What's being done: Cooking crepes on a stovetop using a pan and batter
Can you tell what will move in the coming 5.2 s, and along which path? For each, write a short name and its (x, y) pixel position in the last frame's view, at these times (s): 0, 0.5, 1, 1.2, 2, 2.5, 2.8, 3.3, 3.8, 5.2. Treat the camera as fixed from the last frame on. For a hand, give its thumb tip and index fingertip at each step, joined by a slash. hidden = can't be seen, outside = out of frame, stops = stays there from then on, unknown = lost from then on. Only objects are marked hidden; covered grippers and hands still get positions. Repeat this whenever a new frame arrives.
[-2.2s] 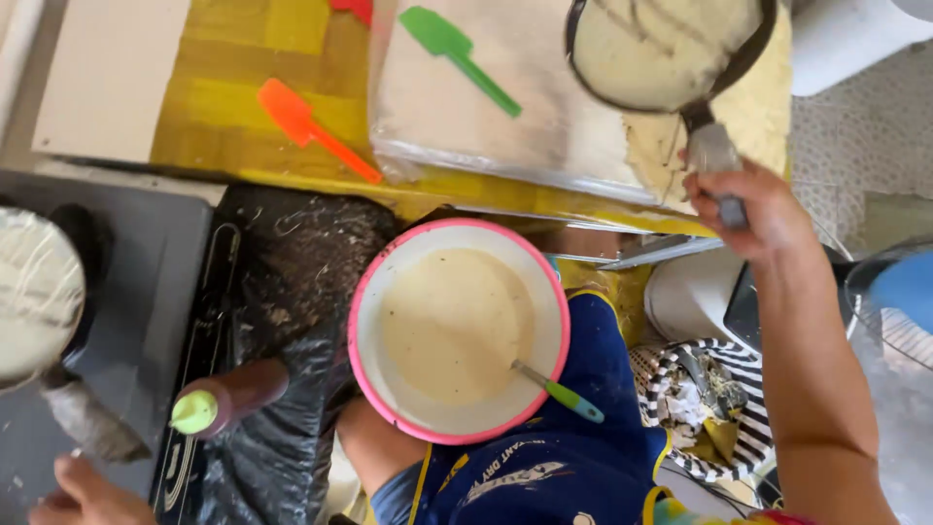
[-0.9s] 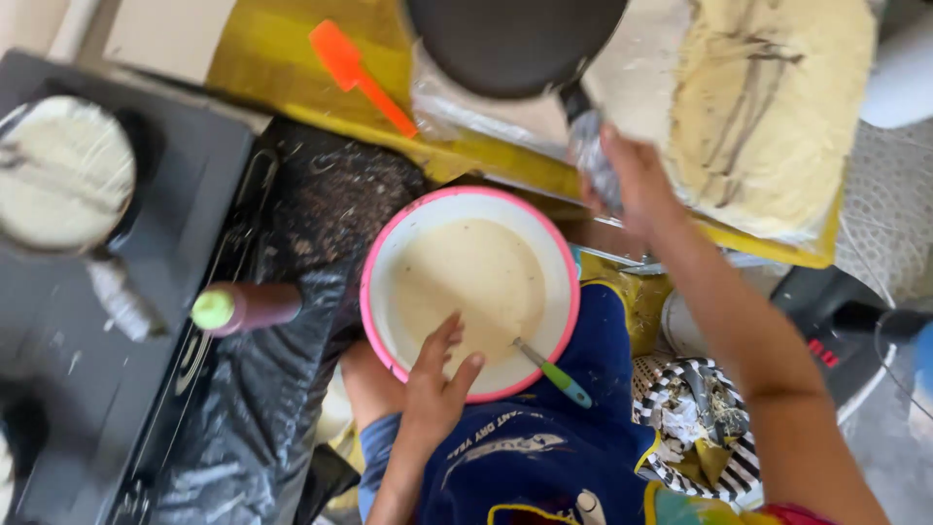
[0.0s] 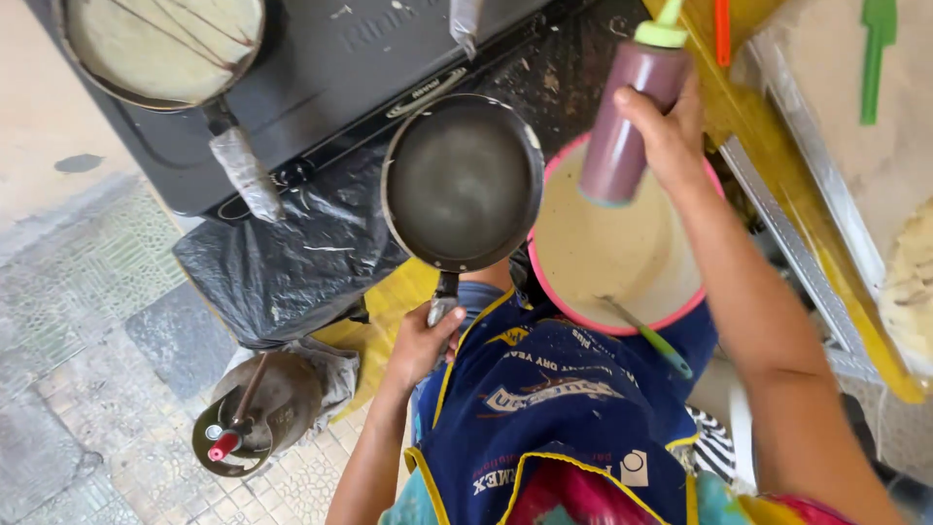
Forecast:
black crepe pan with wrapped handle: (462, 182) (641, 254) (548, 139) (332, 53) (747, 192) (776, 463) (759, 487) (772, 477) (773, 498) (596, 167)
chocolate squeeze bottle with green cap: (634, 114) (720, 353) (704, 225) (586, 105) (529, 76) stops
green spatula: (876, 51) (876, 51) (876, 51) (876, 51) (821, 313) (789, 460) (721, 506) (740, 522) (744, 521) hidden
left hand: (463, 309)/(456, 324) (575, 334)/(557, 345) (516, 289)/(506, 304) (439, 259)/(435, 258) (667, 276)/(650, 281) (704, 469)/(677, 449) (700, 485)/(671, 465) (707, 471)/(681, 463) (703, 489)/(677, 480) (554, 301)/(539, 296)
right hand: (604, 115)/(648, 76) (669, 341)/(706, 307) (676, 226)/(719, 188) (568, 123)/(631, 66) unknown

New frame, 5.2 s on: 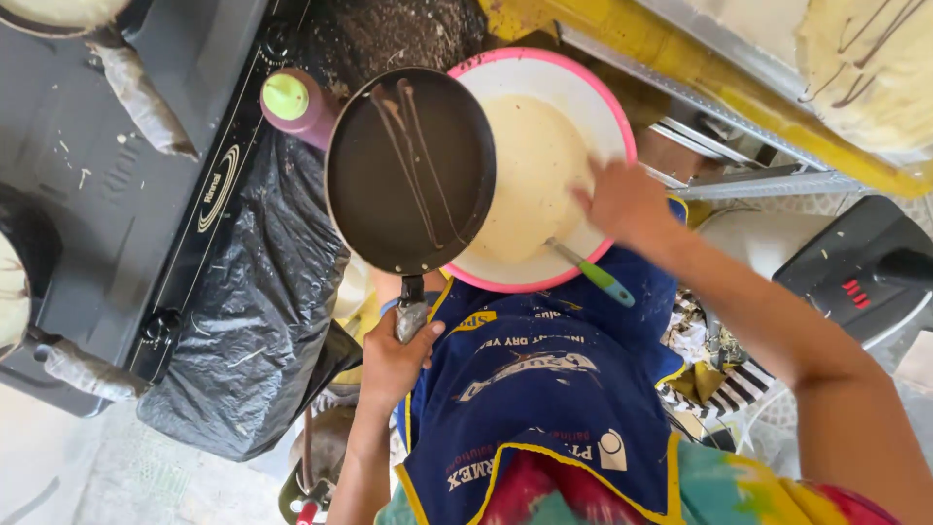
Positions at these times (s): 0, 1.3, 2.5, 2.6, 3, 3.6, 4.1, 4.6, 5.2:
black crepe pan with wrapped handle: (410, 171) (456, 141) (551, 179) (549, 170) (563, 172) (530, 173) (524, 180) (525, 170) (277, 130)
black crepe pan with wrapped handle: (12, 289) (12, 289) (12, 289) (12, 289) (12, 289) (12, 289) (12, 289) (12, 289) outside
metal ladle with green handle: (586, 268) (571, 181) (605, 181) (630, 176) (632, 182) (590, 238) (585, 258) hidden hidden
chocolate-striped crepe: (10, 289) (10, 289) (10, 289) (10, 289) (10, 289) (10, 289) (10, 289) (10, 289) outside
left hand: (437, 324)/(426, 324) (440, 250)/(443, 276) (509, 287)/(499, 303) (506, 292)/(497, 305) (514, 296)/(509, 309) (441, 289)/(417, 288) (444, 285)/(442, 287) (458, 289)/(462, 299) (287, 356)/(297, 355)
right hand: (581, 184)/(604, 154) (677, 244)/(660, 211) (673, 261)/(684, 226) (690, 266)/(703, 229) (694, 273)/(706, 240) (634, 270)/(630, 247) (620, 279)/(613, 256) (292, 359)/(281, 338) outside

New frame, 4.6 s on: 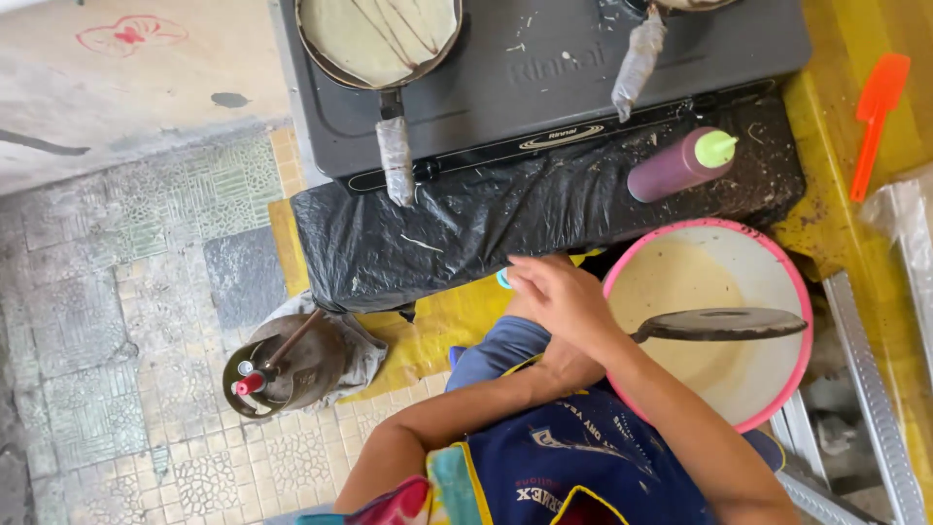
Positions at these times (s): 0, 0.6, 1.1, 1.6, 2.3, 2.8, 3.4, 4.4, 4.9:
black crepe pan with wrapped handle: (725, 324) (671, 149) (383, 8) hidden hidden (363, 43) stops
black crepe pan with wrapped handle: (379, 26) outside (899, 190) outside outside (749, 133) (545, 199) (695, 277) (562, 154)
chocolate squeeze bottle with green cap: (679, 165) (679, 165) (679, 165) (679, 165) (679, 165) (694, 168) (714, 172) (804, 425) (691, 175)
chocolate-striped crepe: (379, 25) outside (892, 187) outside outside stops
left hand: (604, 351)/(598, 361) (553, 285)/(545, 289) (392, 113)/(411, 136) unknown
right hand: (515, 284)/(516, 262) (425, 84)/(392, 88) (903, 440)/(838, 351) outside outside (723, 363)/(672, 359) (678, 172)/(745, 150) (762, 404)/(795, 356) (665, 182)/(750, 162)

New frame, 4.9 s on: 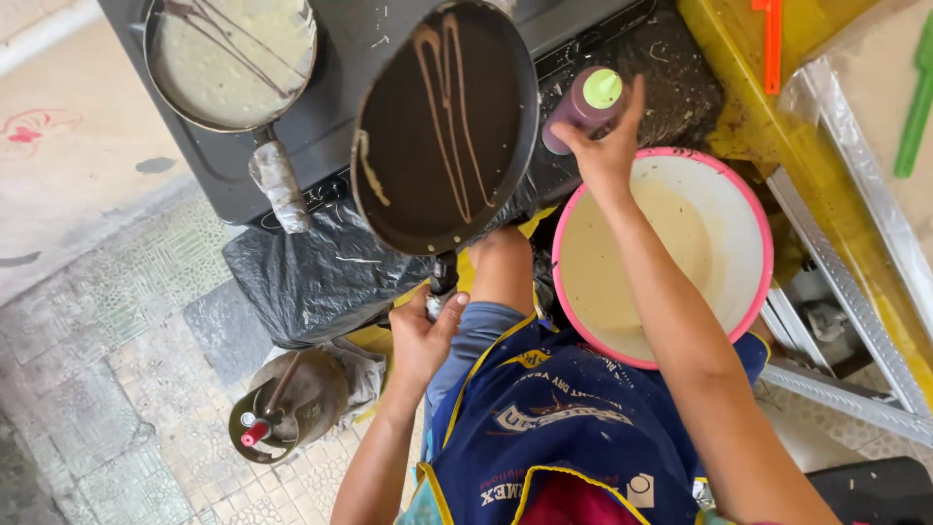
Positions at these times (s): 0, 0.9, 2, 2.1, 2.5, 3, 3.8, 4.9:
black crepe pan with wrapped handle: (445, 128) (643, 197) (680, 240) (689, 241) (675, 206) (687, 193) (734, 291) (717, 285)
metal ladle with green handle: (680, 362) (680, 362) (766, 344) (761, 329) (811, 279) (792, 309) (819, 318) (685, 342)
left hand: (463, 296)/(443, 315) (574, 335)/(557, 351) (586, 292)/(555, 290) (601, 287)/(574, 301) (601, 267)/(588, 290) (616, 307)/(613, 325) (627, 356)/(605, 358) (583, 312)/(560, 308)
right hand: (560, 125)/(636, 81) (788, 484)/(803, 487) (850, 427)/(837, 383) (841, 420)/(835, 372) (872, 385)/(872, 350) (870, 423)/(857, 380) (832, 422)/(863, 398) (714, 393)/(708, 369)

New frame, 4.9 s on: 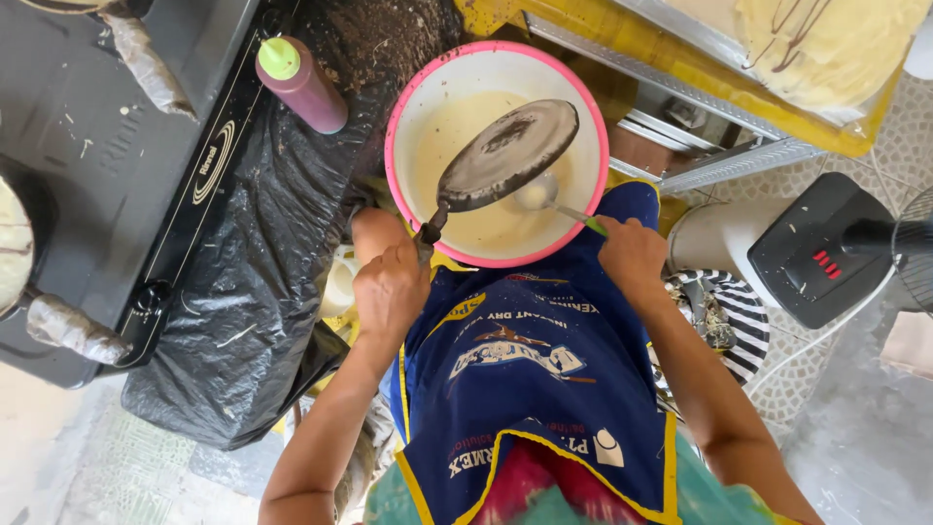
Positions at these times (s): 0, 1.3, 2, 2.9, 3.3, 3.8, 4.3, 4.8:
black crepe pan with wrapped handle: (507, 155) (456, 82) outside (169, 97) stops
black crepe pan with wrapped handle: (76, 6) outside outside outside outside (88, 95) (202, 205) (472, 173)
chocolate squeeze bottle with green cap: (302, 85) (302, 85) (302, 85) (302, 85) (302, 85) (302, 85) (351, 43) (596, 182)
metal ladle with green handle: (569, 211) hidden (583, 238) stops
chocolate-striped crepe: hidden hidden outside (773, 6) (828, 29) stops
left hand: (426, 253)/(407, 262) (435, 221)/(422, 246) (146, 18)/(189, 40) (381, 230)/(383, 253) (508, 204)/(500, 200) (361, 287)/(353, 277) (355, 320)/(358, 351) (492, 274)/(485, 294)
right hand: (613, 238)/(599, 220) outside/(67, 15) (688, 94)/(635, 86) (831, 140)/(871, 98) (796, 69)/(844, 26) (366, 211)/(372, 207) (323, 56)/outside (559, 207)/(583, 149)

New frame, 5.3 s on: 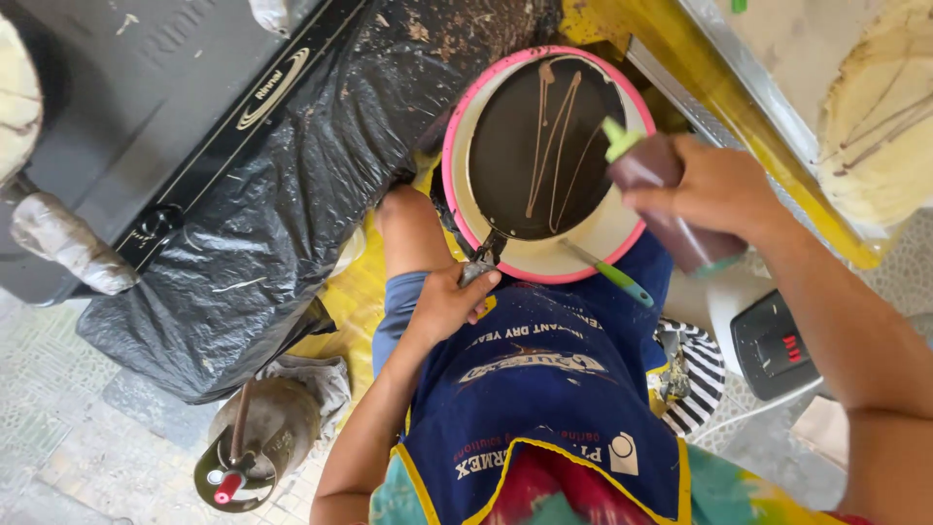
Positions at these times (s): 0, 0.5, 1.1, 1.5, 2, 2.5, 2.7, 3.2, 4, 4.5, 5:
black crepe pan with wrapped handle: (545, 147) (372, 65) (510, 161) (530, 167) (536, 142) (519, 138) (532, 120) (587, 216) (613, 198) (601, 203) (589, 200)
chocolate squeeze bottle with green cap: (671, 198) (549, 132) (396, 48) stops
metal ladle with green handle: (605, 271) (603, 259) (601, 244) (675, 237) (647, 199) (650, 187) (644, 225) (643, 219) (708, 208) (689, 205) (685, 202)
left hand: (496, 274)/(476, 298) (390, 295)/(363, 304) (455, 274)/(430, 279) (452, 238)/(419, 238) (485, 215)/(476, 241) (499, 264)/(507, 283) (516, 259)/(515, 275) (537, 276)/(516, 289) (538, 303)/(522, 311) (531, 305)/(519, 318) (522, 300)/(508, 313)
right hand: (630, 202)/(657, 161) (382, 79)/(394, 38) (636, 252)/(637, 260) (730, 276)/(737, 270) (714, 262)/(709, 229) (721, 261)/(714, 226) (724, 300)/(713, 266) (685, 287)/(694, 257) (732, 286)/(750, 266) (700, 275)/(728, 255) (703, 277)/(730, 256)

